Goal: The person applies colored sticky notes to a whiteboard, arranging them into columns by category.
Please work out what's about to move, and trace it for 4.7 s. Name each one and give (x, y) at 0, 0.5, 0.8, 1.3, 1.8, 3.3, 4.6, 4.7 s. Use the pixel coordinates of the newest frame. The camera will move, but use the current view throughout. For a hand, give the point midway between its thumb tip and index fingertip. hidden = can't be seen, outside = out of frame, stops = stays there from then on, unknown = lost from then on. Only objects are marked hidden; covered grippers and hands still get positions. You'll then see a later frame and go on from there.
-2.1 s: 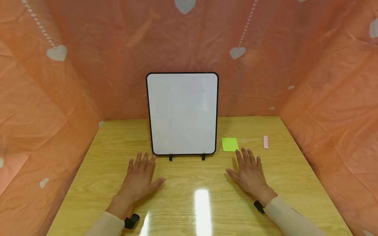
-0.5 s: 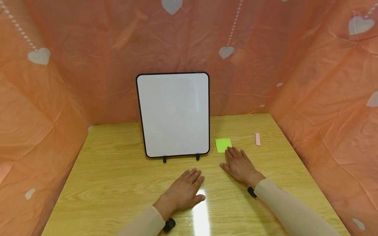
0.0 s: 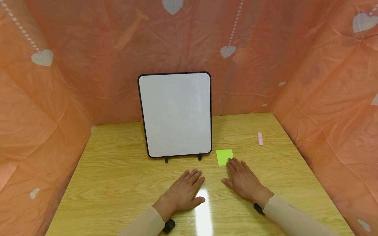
green sticky note pad: (225, 157) (208, 171) (193, 176) (185, 179) (185, 180) (184, 184) stops
left hand: (203, 188) (192, 188) (185, 187) (181, 191) (181, 193) (178, 192) unknown
right hand: (223, 172) (208, 188) (193, 192) (189, 187) (188, 188) (186, 186) (189, 181) (189, 181)

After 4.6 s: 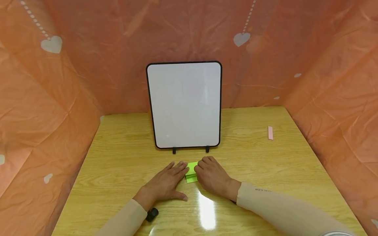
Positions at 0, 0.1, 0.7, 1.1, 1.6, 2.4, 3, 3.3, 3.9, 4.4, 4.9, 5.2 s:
right hand: (197, 174) (196, 173) (195, 180) (196, 176) (195, 172) (196, 171) (197, 171) (197, 171) (197, 170) (196, 169) (197, 164) (197, 160)

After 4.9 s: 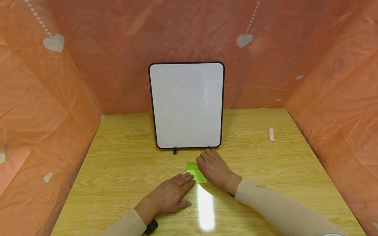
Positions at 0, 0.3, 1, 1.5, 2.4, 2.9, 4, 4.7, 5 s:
single green sticky note: (194, 165) (194, 164) (194, 162) (194, 161) (194, 158) (194, 158) (187, 116) (173, 103) (172, 103)
right hand: (198, 164) (198, 161) (199, 159) (198, 157) (197, 153) (198, 152) (191, 121) (177, 106) (176, 106)

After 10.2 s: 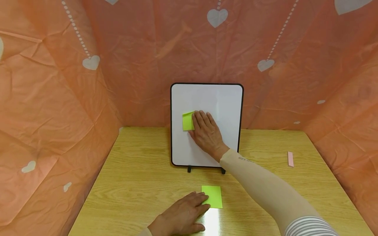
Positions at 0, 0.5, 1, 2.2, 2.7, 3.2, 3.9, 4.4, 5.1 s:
left hand: (205, 218) (197, 195) (183, 138) (183, 124) (181, 124) (189, 124) (180, 125) (187, 123) (184, 124)

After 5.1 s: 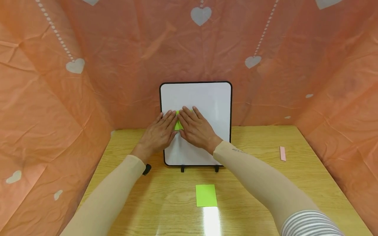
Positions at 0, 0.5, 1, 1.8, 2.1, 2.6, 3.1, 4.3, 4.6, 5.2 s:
left hand: (175, 124) (177, 124) (169, 125) (180, 123) (173, 124) (176, 123) (173, 126) (182, 156) (190, 173) (197, 196)
right hand: (178, 122) (186, 122) (186, 123) (186, 121) (187, 122) (183, 122) (187, 125) (201, 157) (205, 170) (207, 195)

